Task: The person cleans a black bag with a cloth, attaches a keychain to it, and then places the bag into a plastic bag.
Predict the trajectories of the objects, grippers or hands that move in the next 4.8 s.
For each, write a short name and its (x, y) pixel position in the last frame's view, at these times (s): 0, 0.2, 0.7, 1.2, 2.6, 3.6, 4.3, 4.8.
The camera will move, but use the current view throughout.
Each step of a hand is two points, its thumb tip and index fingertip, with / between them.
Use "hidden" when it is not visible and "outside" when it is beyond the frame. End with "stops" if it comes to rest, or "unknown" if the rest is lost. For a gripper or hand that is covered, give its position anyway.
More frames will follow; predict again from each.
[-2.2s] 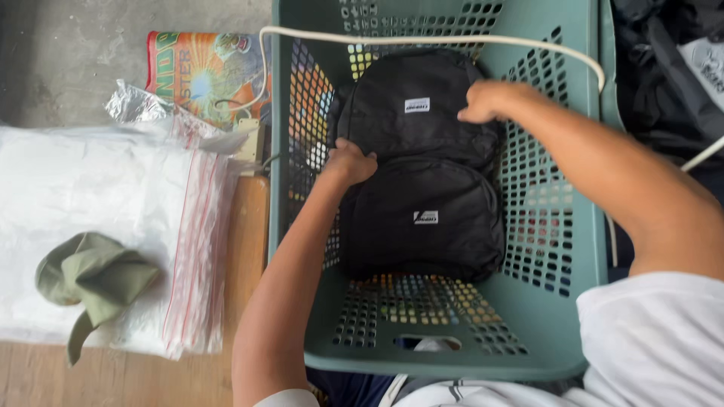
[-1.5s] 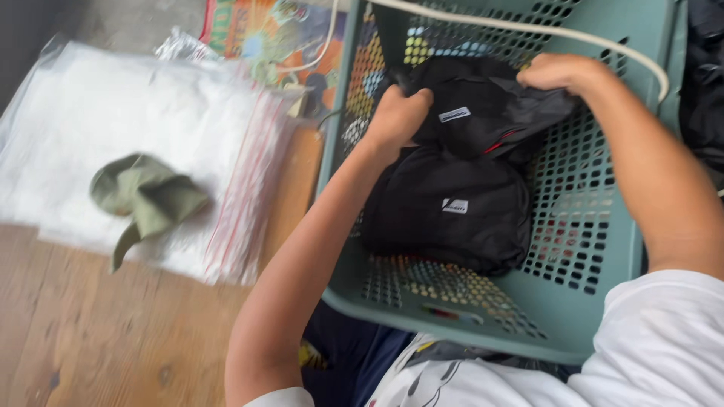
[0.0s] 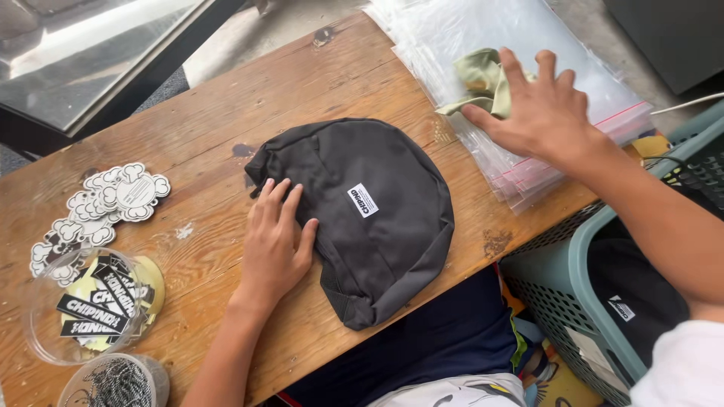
light green cloth: (484, 84) (475, 74) (268, 150) (371, 304) (307, 141) (374, 104) (328, 154) (409, 305)
left hand: (313, 221)/(300, 189) (312, 225)/(294, 186) (307, 227)/(284, 186) (301, 227)/(282, 185) (324, 218)/(317, 230) (353, 236)/(334, 198) stops
right hand: (463, 106)/(504, 50) (474, 85)/(484, 60) (297, 158)/(277, 148) (394, 308)/(367, 316) (328, 144)/(316, 124) (399, 125)/(386, 100) (358, 160)/(333, 148) (442, 300)/(406, 294)

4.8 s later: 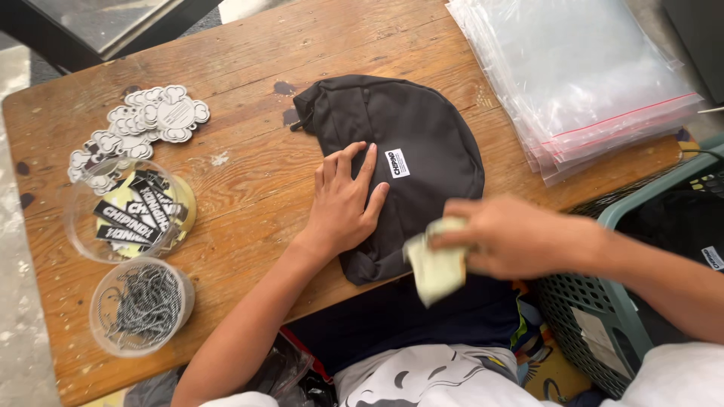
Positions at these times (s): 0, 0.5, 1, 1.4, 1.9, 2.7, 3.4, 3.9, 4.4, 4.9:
black bag with white label: (398, 173) (393, 173) (392, 169) (389, 152) (396, 170) (401, 178) (401, 163) (403, 156) (403, 157) (407, 190)
light green cloth: (437, 260) (440, 229) (366, 280) (364, 202) (337, 62) (517, 198) (474, 204) (450, 110) (494, 185) (509, 97)
left hand: (386, 187)/(375, 146) (380, 187)/(371, 147) (378, 181)/(365, 147) (348, 179)/(347, 136) (351, 177)/(337, 136) (357, 181)/(355, 141) (459, 173)/(445, 190) (476, 186)/(456, 203) (482, 192)/(461, 202) (437, 119)/(450, 98)
right hand: (471, 258)/(436, 249) (470, 232)/(447, 221) (386, 287)/(362, 278) (391, 222)/(365, 197) (352, 69)/(351, 55) (550, 211)/(511, 188) (492, 226)/(480, 194) (456, 109)/(451, 109) (505, 202)/(522, 203) (522, 107)/(516, 108)

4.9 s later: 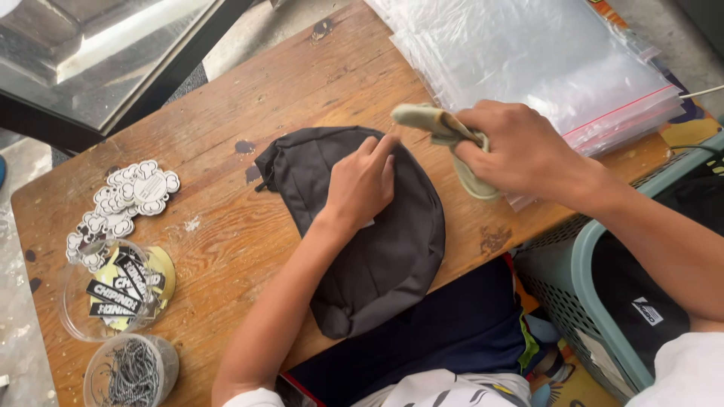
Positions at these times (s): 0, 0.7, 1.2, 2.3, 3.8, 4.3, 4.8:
black bag with white label: (368, 235) (369, 237) (374, 238) (348, 227) (348, 229) (344, 216) (344, 197)
light green cloth: (447, 136) (467, 198) (336, 108) (418, 171) (309, 191) (265, 156) (361, 275)
left hand: (388, 161)/(397, 139) (384, 158)/(390, 156) (393, 163)/(398, 158) (285, 230)/(317, 222) (309, 222)/(300, 198) (309, 222)/(291, 194) (303, 222)/(294, 194)
right hand: (460, 145)/(458, 143) (477, 196)/(476, 208) (339, 111)/(350, 123) (432, 190)/(421, 163) (343, 206)/(321, 197) (300, 165)/(284, 151) (400, 278)/(375, 270)

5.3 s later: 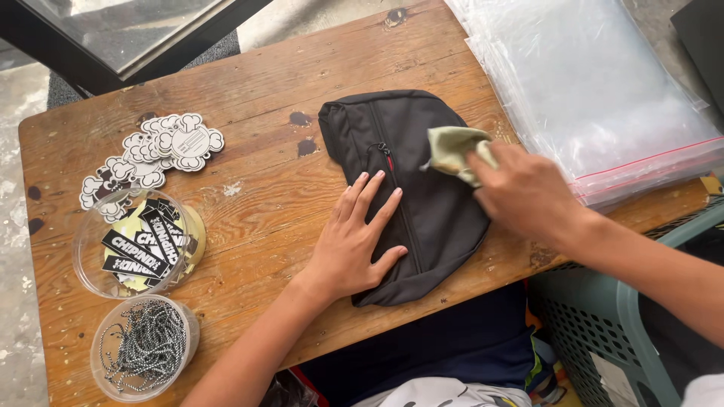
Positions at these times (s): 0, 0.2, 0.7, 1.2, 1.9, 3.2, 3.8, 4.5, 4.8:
black bag with white label: (413, 194) (407, 161) (413, 192) (416, 204) (417, 175) (418, 198) (413, 204) (417, 184) (419, 180)
light green cloth: (457, 153) (404, 199) (412, 90) (334, 123) (428, 228) (488, 135) (414, 110) (378, 214) (364, 218)
left hand: (404, 251)/(401, 191) (402, 251)/(398, 199) (398, 250)/(402, 201) (385, 230)/(377, 187) (390, 250)/(400, 192) (388, 232)/(396, 193) (384, 227)/(388, 185) (349, 214)/(349, 165) (315, 200)/(322, 164)
right hand: (482, 183)/(472, 163) (429, 205)/(413, 194) (434, 107)/(426, 88) (361, 146)/(359, 136) (462, 255)/(443, 239) (523, 135)/(510, 104) (447, 134)/(430, 117) (345, 271)/(383, 234) (356, 242)/(386, 227)

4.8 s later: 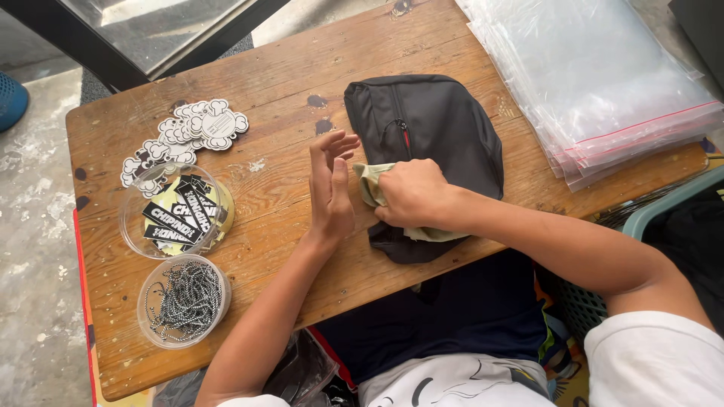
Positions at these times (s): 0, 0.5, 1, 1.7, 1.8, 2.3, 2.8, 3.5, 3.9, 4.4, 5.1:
black bag with white label: (430, 153) (424, 144) (423, 177) (396, 173) (398, 133) (378, 141) (365, 133) (379, 144) (378, 142) (375, 142) (391, 135)
light green cloth: (379, 190) (484, 92) (489, 95) (371, 130) (395, 171) (437, 137) (429, 144) (495, 106) (468, 136) (469, 135) (482, 126)
left hand: (337, 161)/(343, 131) (331, 175)/(327, 148) (404, 200)/(407, 160) (391, 188)/(379, 152) (391, 194)/(375, 147) (396, 196)/(388, 194) (403, 188)/(396, 195) (465, 175)/(450, 168) (437, 147)/(438, 155) (439, 138)/(441, 143) (414, 211)/(414, 202)
right hand: (372, 212)/(400, 199) (467, 147)/(452, 133) (484, 134)/(497, 115) (394, 168)/(390, 142) (399, 244)/(388, 186) (469, 152)/(464, 137) (425, 199)/(432, 175) (527, 84)/(524, 97) (470, 150)/(467, 135) (466, 133)/(465, 116) (499, 118)/(501, 93)

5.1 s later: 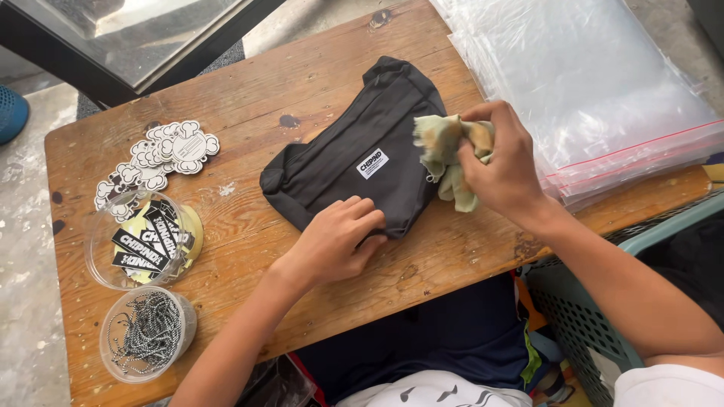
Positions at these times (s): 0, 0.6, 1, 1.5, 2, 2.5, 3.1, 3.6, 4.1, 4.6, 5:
black bag with white label: (360, 158) (368, 169) (367, 188) (371, 197) (349, 206) stops
light green cloth: (450, 153) (434, 175) (464, 165) (538, 116) hidden hidden hidden hidden hidden hidden (434, 104)
metal ball chain: hidden hidden hidden hidden hidden hidden (155, 302) (72, 306) (142, 241) (203, 184) (240, 150)
left hand: (381, 241)/(380, 231) (408, 267)/(417, 237) (334, 241)/(340, 243) (369, 262)/(383, 218) (276, 281)/(288, 265) (36, 338)/(63, 319) (33, 311)/(57, 294) outside/(27, 287) (105, 238)/(117, 231) (139, 216)/(147, 207) (181, 210)/(142, 197)
right hand: (469, 144)/(468, 120) (454, 155)/(441, 144) (463, 138)/(478, 127) (557, 67)/(586, 64) unknown

